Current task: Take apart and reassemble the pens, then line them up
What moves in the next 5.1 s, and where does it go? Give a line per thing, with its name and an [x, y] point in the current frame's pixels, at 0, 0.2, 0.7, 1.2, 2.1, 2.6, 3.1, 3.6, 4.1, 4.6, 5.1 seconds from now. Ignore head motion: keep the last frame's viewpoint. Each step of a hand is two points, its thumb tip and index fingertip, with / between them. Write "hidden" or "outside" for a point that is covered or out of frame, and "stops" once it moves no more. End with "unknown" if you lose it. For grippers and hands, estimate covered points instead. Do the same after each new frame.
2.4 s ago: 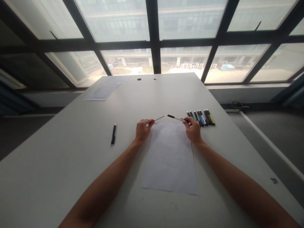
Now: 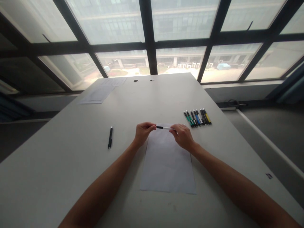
white pen with black grip: [168, 129] [168, 130] [168, 131] [168, 130] [168, 131] [169, 132] [168, 132] [170, 128] [181, 125] [179, 129] [177, 129]
left hand: [157, 127]/[155, 127] [158, 127]/[156, 127] [159, 129]/[158, 124] [159, 128]/[157, 126] [158, 127]/[157, 126] [159, 128]/[158, 127] [160, 130]/[159, 129] [157, 126]/[156, 125] [159, 127]/[162, 125] [163, 134]/[164, 132] [163, 134]/[165, 132]
right hand: [170, 130]/[171, 132] [169, 131]/[171, 133] [169, 131]/[171, 135] [169, 131]/[171, 135] [167, 133]/[169, 131] [167, 134]/[170, 135] [167, 134]/[171, 137] [168, 135]/[167, 125] [173, 125]/[171, 125] [169, 131]/[172, 133] [168, 132]/[170, 134]

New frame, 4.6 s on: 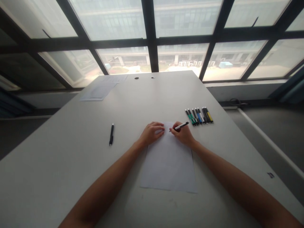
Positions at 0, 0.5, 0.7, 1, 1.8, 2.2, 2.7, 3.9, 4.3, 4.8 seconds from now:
white pen with black grip: [180, 127] [179, 127] [182, 125] [177, 131] [189, 114] [185, 113] stops
black pen: [112, 134] [112, 134] [112, 134] [112, 134] [112, 134] [112, 134] hidden [168, 123] stops
left hand: [164, 132]/[166, 130] [164, 132]/[166, 130] [164, 132]/[166, 130] [169, 138]/[174, 129] [169, 135]/[171, 130] [164, 137]/[166, 135] [120, 121]/[118, 119] [157, 125]/[156, 122] stops
right hand: [170, 129]/[173, 131] [169, 130]/[172, 132] [172, 125]/[174, 127] [173, 130]/[171, 127] [188, 117]/[184, 107] [186, 117]/[187, 113] [184, 117]/[185, 117] [181, 122]/[181, 121] stops

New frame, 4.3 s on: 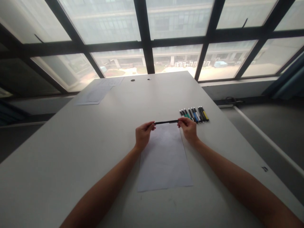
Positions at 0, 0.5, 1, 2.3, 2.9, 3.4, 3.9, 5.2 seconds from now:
left hand: [154, 124]/[154, 122] [154, 124]/[155, 124] [154, 125]/[155, 125] [153, 125]/[154, 129] [155, 126]/[155, 131] [154, 124]/[154, 130] [149, 124]/[152, 132] [156, 125]/[155, 125]

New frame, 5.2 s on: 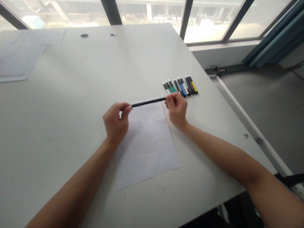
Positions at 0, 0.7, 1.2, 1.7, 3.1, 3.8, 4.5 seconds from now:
left hand: [130, 107]/[130, 108] [125, 105]/[129, 112] [132, 108]/[132, 105] [137, 112]/[137, 111] [130, 109]/[131, 114] [132, 109]/[132, 109] [128, 109]/[131, 122]
right hand: [168, 96]/[168, 101] [165, 97]/[165, 103] [164, 96]/[162, 104] [166, 94]/[165, 103] [164, 97]/[163, 105] [165, 96]/[163, 104] [163, 99]/[162, 106]

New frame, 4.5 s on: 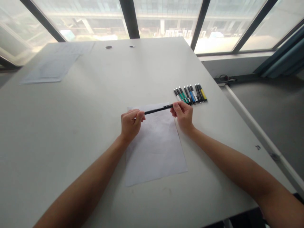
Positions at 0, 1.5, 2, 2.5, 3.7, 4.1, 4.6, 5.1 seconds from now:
black pen: [159, 110] [157, 108] [160, 106] [162, 105] [163, 99] [160, 106] stops
thin pen refill: hidden hidden hidden hidden [145, 102] [150, 107] [150, 105] [155, 110]
small metal pen tip: hidden hidden hidden [145, 107] [136, 106] [142, 109] [141, 108] [146, 110]
left hand: [143, 110]/[143, 122] [141, 108]/[143, 119] [147, 111]/[146, 108] [142, 109]/[143, 106] [135, 104]/[137, 108] [142, 107]/[143, 111] [142, 107]/[143, 110] [148, 111]/[147, 112]
right hand: [175, 103]/[172, 110] [170, 106]/[168, 104] [172, 102]/[172, 104] [176, 101]/[174, 103] [173, 103]/[171, 99] [168, 109]/[165, 107] [166, 109]/[167, 99] [163, 111]/[161, 112]

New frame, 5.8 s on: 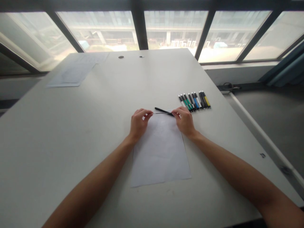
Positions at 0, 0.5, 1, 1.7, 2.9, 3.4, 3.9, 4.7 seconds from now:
thin pen refill: [162, 113] [170, 106] [168, 108] [165, 111] [161, 113] [163, 110] stops
small metal pen tip: [152, 113] [148, 110] [148, 111] [149, 111] hidden [144, 127] stops
left hand: [152, 114]/[153, 114] [147, 111]/[147, 107] [148, 111]/[148, 111] [148, 112]/[149, 111] [152, 117]/[146, 104] [136, 107]/[135, 101] [143, 122]/[139, 123] [144, 126]/[140, 128]
right hand: [174, 113]/[171, 114] [179, 109]/[177, 109] [177, 110]/[175, 111] [175, 111]/[173, 113] [173, 113]/[170, 114] [174, 111]/[172, 113] stops

